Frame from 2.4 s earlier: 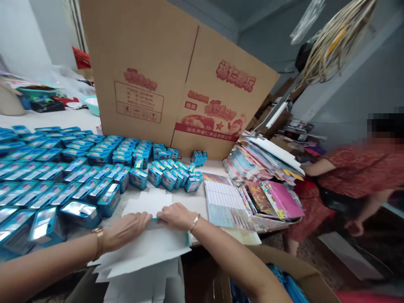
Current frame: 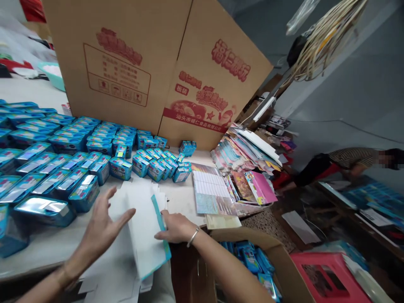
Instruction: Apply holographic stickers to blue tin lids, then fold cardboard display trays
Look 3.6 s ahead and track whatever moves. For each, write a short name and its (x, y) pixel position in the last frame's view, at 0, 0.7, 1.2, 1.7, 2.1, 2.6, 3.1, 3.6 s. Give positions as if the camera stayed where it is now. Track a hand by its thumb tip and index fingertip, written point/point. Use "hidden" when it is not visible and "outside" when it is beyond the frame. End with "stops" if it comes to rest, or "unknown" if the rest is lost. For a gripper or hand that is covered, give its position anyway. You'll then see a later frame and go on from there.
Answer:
teal and white cardboard display tray: (145, 229) (139, 236) (134, 245) (117, 240) (122, 234) (124, 234) outside outside
teal and white cardboard display tray: hidden hidden hidden hidden hidden hidden (125, 232) (135, 220)
left hand: (134, 205)/(122, 187) (138, 199)/(139, 200) (137, 195)/(141, 193) (122, 222)/(137, 206) (113, 229)/(119, 220) (94, 228)/(102, 228) (59, 207)/(62, 184) (123, 198)/(107, 182)
right hand: (156, 233)/(161, 214) (155, 193)/(152, 199) (145, 205)/(145, 201) (152, 212)/(155, 209) (144, 211)/(145, 207) (147, 203)/(144, 198) (150, 214)/(164, 198) (171, 190)/(170, 190)

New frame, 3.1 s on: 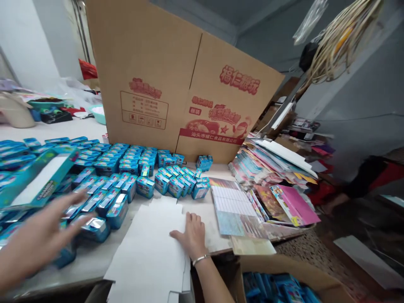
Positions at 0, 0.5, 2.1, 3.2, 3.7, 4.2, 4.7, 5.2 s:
teal and white cardboard display tray: (150, 251) (159, 238) (166, 243) (158, 263) (155, 268) (145, 267) (145, 263) (143, 264)
left hand: (102, 223)/(103, 203) (149, 215)/(135, 200) (148, 202)/(155, 197) (156, 209)/(161, 208) (158, 209)/(160, 202) (146, 243)/(160, 229) (149, 239)/(160, 222) (146, 242)/(148, 237)
right hand: (172, 232)/(184, 216) (191, 208)/(190, 207) (202, 208)/(202, 201) (172, 204)/(165, 213) (162, 224)/(160, 221) (180, 226)/(183, 228) (166, 234)/(164, 229) (163, 240)/(162, 228)

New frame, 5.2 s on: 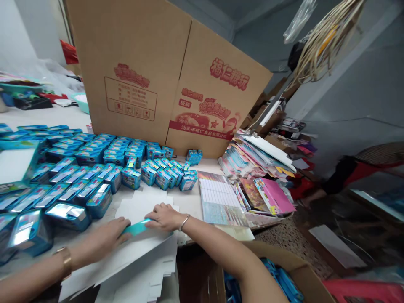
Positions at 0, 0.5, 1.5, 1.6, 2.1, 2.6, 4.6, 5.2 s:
teal and white cardboard display tray: (126, 251) (131, 245) (145, 236) (144, 243) (141, 255) (134, 248) (64, 152) (64, 152)
teal and white cardboard display tray: hidden hidden hidden hidden hidden hidden (146, 229) (138, 226)
left hand: (130, 230)/(132, 226) (122, 228)/(132, 230) (139, 216)/(140, 202) (141, 214)/(144, 213) (143, 207)/(148, 204) (130, 233)/(147, 219) unknown
right hand: (147, 228)/(147, 217) (151, 220)/(151, 219) (160, 211)/(157, 205) (163, 206)/(156, 213) (150, 218)/(150, 214) (165, 223)/(164, 214) (167, 213)/(172, 206) (170, 206)/(169, 204)

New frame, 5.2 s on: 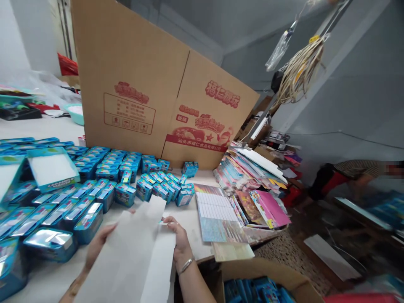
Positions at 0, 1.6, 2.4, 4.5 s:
teal and white cardboard display tray: (133, 252) (121, 277) (141, 275) (132, 266)
left hand: (123, 224)/(132, 221) (123, 259)/(142, 238) unknown
right hand: (167, 227)/(167, 224) (162, 236)/(164, 234) (152, 250)/(143, 235) (158, 239)/(162, 232)

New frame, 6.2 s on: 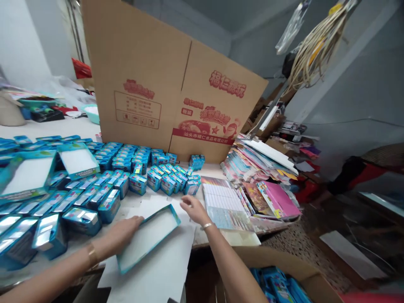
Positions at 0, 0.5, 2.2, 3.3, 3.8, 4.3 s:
teal and white cardboard display tray: (149, 238) outside (42, 149) stops
teal and white cardboard display tray: hidden (152, 245) (156, 246) (128, 270) (137, 253) (134, 257)
left hand: (131, 229)/(143, 222) (54, 178)/(43, 163) (145, 202)/(141, 197) (141, 226)/(147, 214) (149, 239)/(155, 221) (129, 238)/(135, 243)
right hand: (181, 204)/(179, 201) (182, 231)/(191, 215) (167, 196)/(166, 207) unknown

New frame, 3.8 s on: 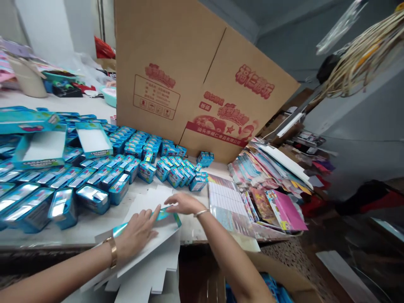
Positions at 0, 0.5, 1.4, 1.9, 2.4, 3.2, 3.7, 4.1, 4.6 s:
teal and white cardboard display tray: (139, 237) (136, 240) (158, 243) (148, 251) (141, 237) (145, 235) (153, 232) (153, 218) (70, 158)
left hand: (153, 227)/(160, 211) (134, 223)/(139, 228) (157, 207)/(159, 207) (156, 202)/(159, 201) (145, 222)/(154, 212) (130, 219)/(136, 220) (134, 230)/(145, 214) (135, 221)/(142, 226) (36, 183)/(53, 178)
right hand: (166, 211)/(165, 206) (156, 217)/(154, 217) (170, 208)/(167, 204) (170, 203)/(165, 208) (168, 213)/(168, 208) (159, 217)/(159, 216) (171, 218)/(169, 217) (171, 208)/(172, 210) (172, 181)/(167, 178)

